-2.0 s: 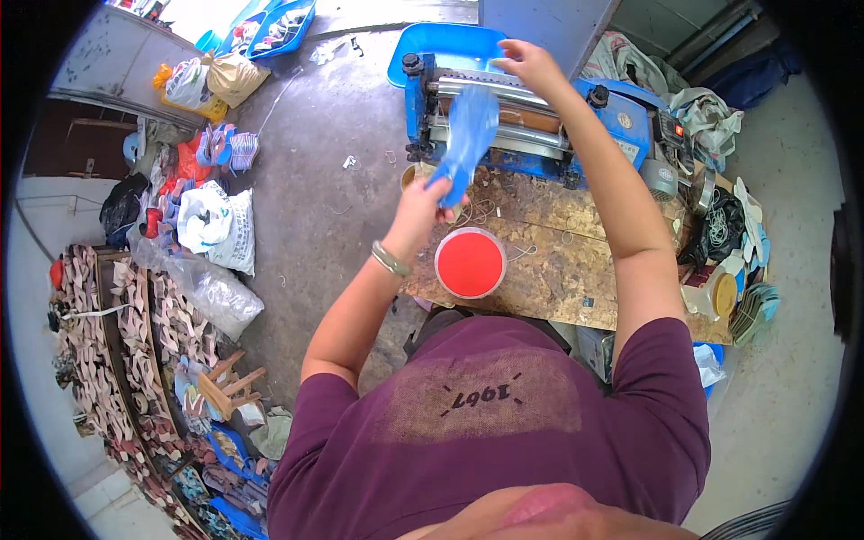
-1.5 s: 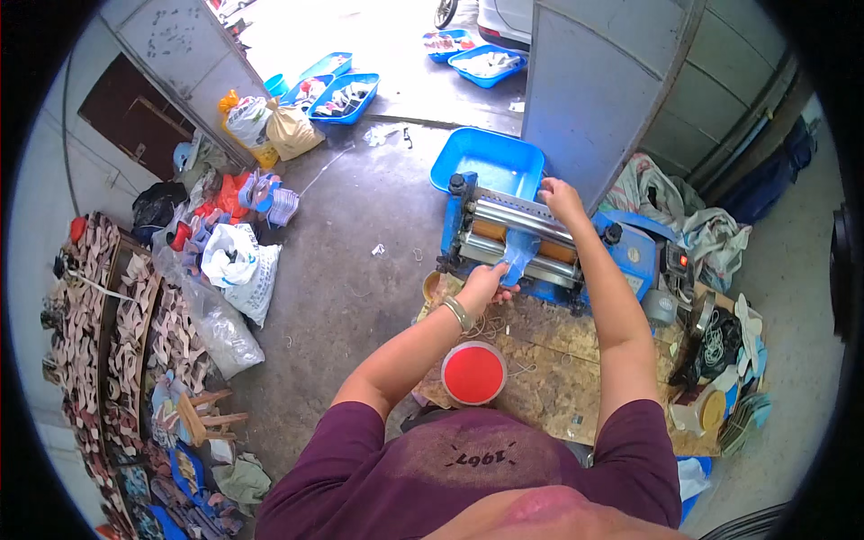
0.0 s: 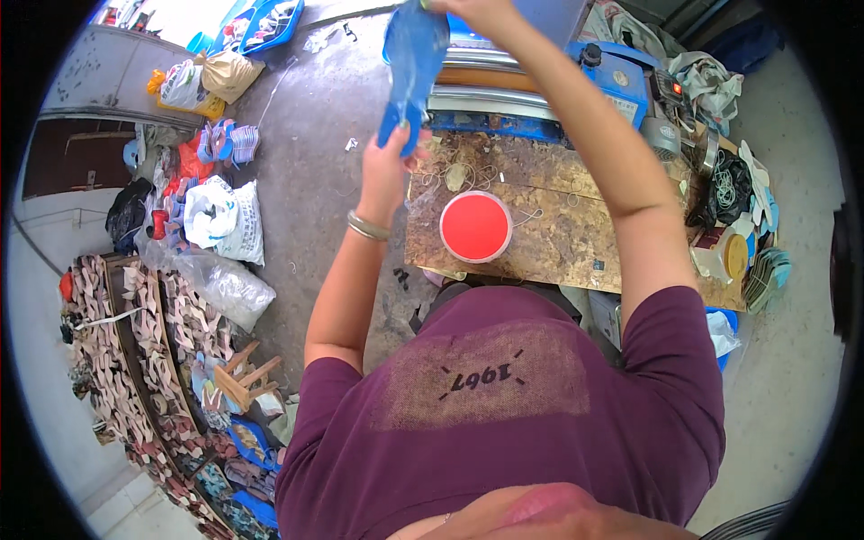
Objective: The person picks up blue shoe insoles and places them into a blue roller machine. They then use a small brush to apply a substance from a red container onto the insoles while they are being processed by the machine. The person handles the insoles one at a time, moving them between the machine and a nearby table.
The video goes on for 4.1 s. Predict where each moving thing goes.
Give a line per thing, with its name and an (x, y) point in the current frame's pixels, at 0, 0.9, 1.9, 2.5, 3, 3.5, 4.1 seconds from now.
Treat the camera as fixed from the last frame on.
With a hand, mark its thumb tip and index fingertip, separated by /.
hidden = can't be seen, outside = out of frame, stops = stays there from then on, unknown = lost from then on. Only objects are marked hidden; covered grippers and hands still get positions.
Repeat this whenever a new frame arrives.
blue shoe insole: (413, 67) (470, 147) (463, 89) (443, 97) (434, 102) (432, 94) (448, 96)
left hand: (410, 124)/(418, 119) (455, 177)/(466, 179) (444, 128)/(483, 142) (409, 124)/(434, 123) (402, 128)/(421, 124) (397, 122)/(415, 117) (397, 125)/(427, 133)
right hand: (436, 4)/outside (476, 123)/(464, 133) (457, 77)/(469, 81) (448, 77)/(458, 82) (446, 73)/(449, 86) (440, 69)/(444, 81) (449, 81)/(454, 92)

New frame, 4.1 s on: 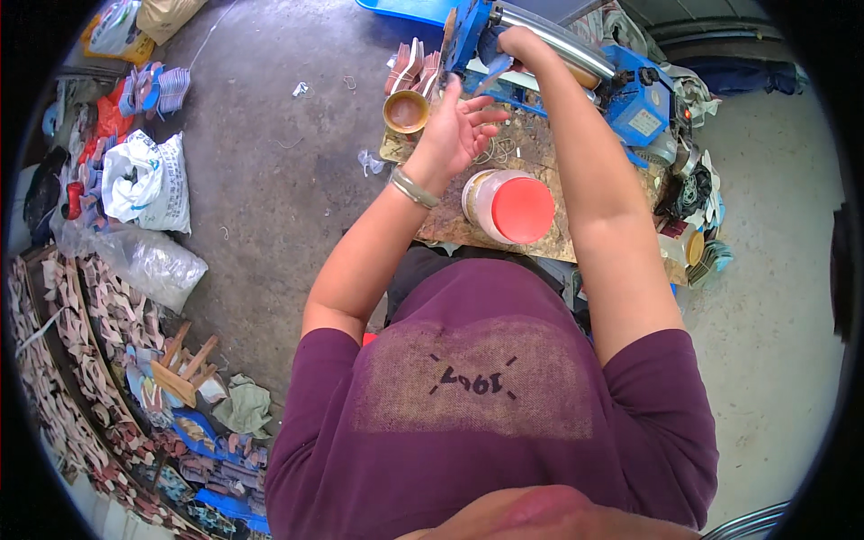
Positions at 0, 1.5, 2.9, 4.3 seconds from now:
left hand: (463, 85)/(495, 104) (490, 76)/(504, 77) (472, 78)/(489, 75) (463, 78)/(478, 77)
right hand: (500, 47)/(502, 59) (502, 43)/(507, 48) (492, 37)/(491, 45) (492, 40)/(494, 46)

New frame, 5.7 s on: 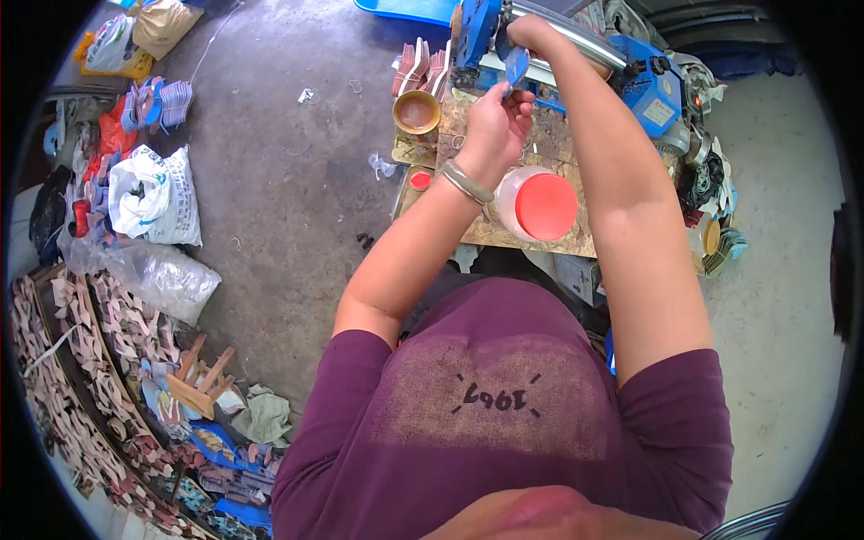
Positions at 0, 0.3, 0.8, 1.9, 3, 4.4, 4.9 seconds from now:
blue shoe insole: (516, 62) (514, 62) (522, 61) (512, 59) (500, 55) (495, 60) (524, 90)
left hand: (501, 81)/(514, 84) (499, 81)/(512, 84) (505, 79)/(518, 80) (499, 77)/(511, 79) (483, 70)/(495, 72) (479, 75)/(494, 72) (499, 122)/(508, 124)
right hand: (514, 39)/(521, 45) (512, 40)/(518, 45) (510, 39)/(514, 44) (508, 38)/(511, 41) (499, 32)/(498, 37) (500, 33)/(499, 35) (521, 68)/(524, 73)

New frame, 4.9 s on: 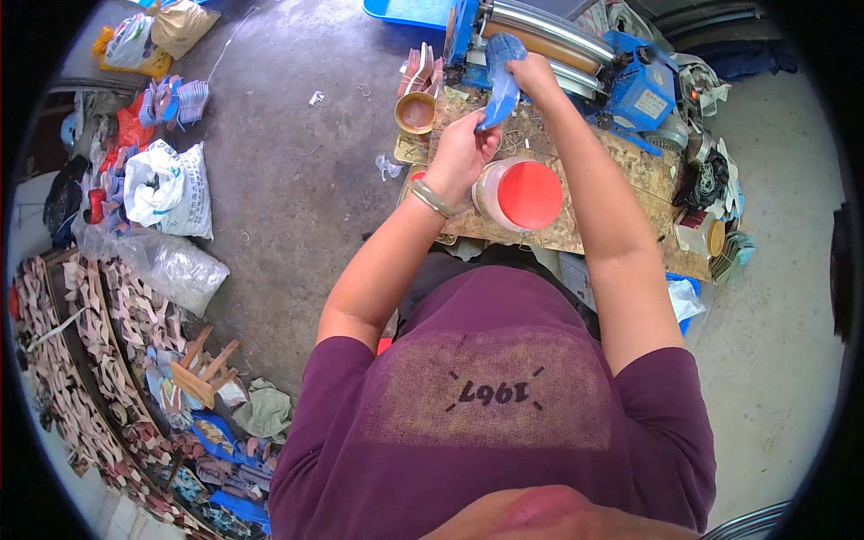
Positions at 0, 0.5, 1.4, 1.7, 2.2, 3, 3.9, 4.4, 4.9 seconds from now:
blue shoe insole: (502, 81) (557, 134) (601, 163) (626, 188) (653, 184) stops
left hand: (479, 112)/(489, 114) (532, 163)/(535, 156) (594, 200)/(584, 190) (750, 356)/(735, 344) (742, 477)/(751, 460) (701, 531)/(722, 518) (472, 211)/(457, 174) (506, 219)/(465, 172) (512, 227)/(487, 180)
right hand: (508, 64)/(512, 69) (561, 118)/(558, 131) (599, 195)/(592, 188) (625, 211)/(619, 206) (643, 207)/(650, 195) (570, 181)/(569, 177) (518, 207)/(525, 160) (490, 218)/(489, 174) (642, 190)/(647, 185)

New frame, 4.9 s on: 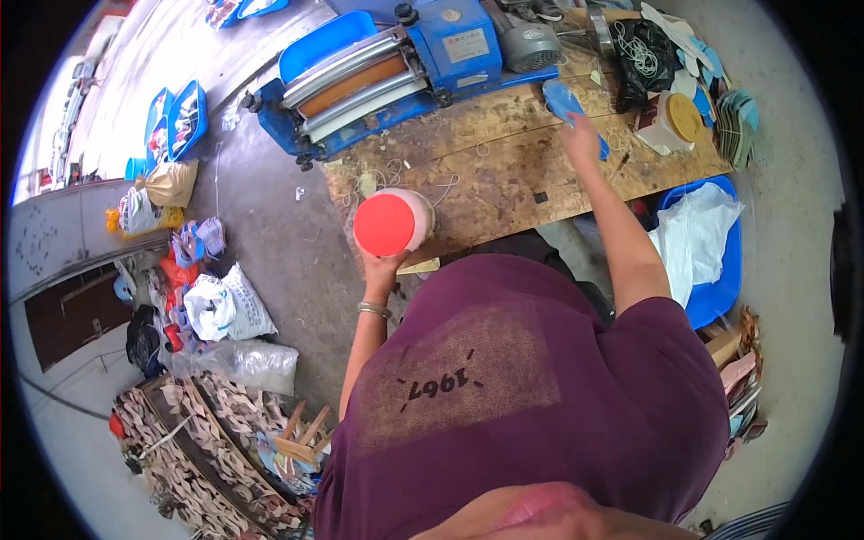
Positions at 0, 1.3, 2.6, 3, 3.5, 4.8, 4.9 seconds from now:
blue shoe insole: (572, 116) (433, 146) (330, 96) (322, 60) (285, 22) (364, 79) (357, 76)
left hand: (408, 251)/(369, 224) (393, 116)/(416, 110) (399, 205)/(367, 190) (402, 204)/(370, 187) (387, 191)/(348, 179) (383, 178)/(345, 172) (401, 193)/(360, 181)
right hand: (560, 127)/(565, 116) (478, 187)/(466, 170) (328, 72)/(329, 52) (322, 48)/(322, 38) outside (346, 37)/(349, 28) (346, 40)/(352, 31)

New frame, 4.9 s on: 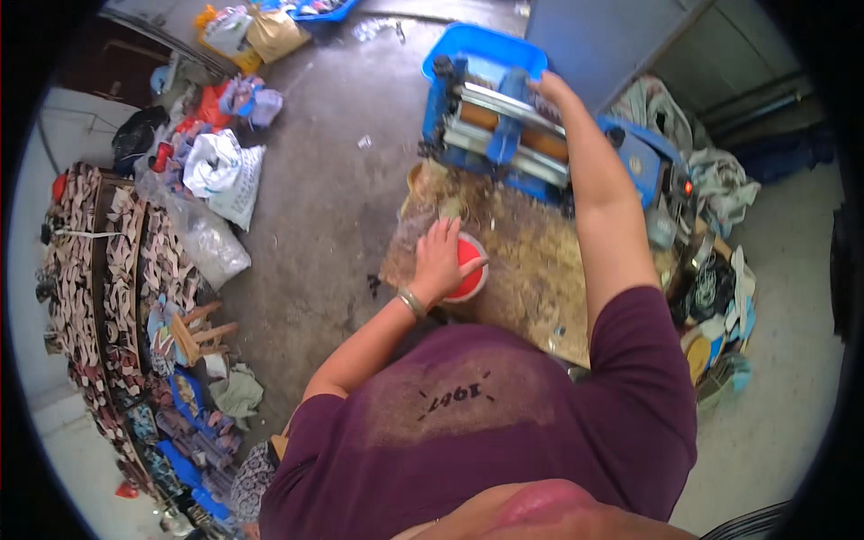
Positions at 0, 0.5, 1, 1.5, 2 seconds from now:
blue shoe insole: (509, 116) (522, 65) (606, 111) (624, 291) hidden
left hand: (481, 254)/(458, 214) (479, 260)/(455, 223) (462, 252)/(445, 220) (375, 302)/(366, 284) (395, 401)/(387, 395)
right hand: (530, 82)/(539, 78) (533, 55)/(534, 51) (652, 119)/(654, 111) (649, 256)/(652, 246) (447, 256)/(449, 250)

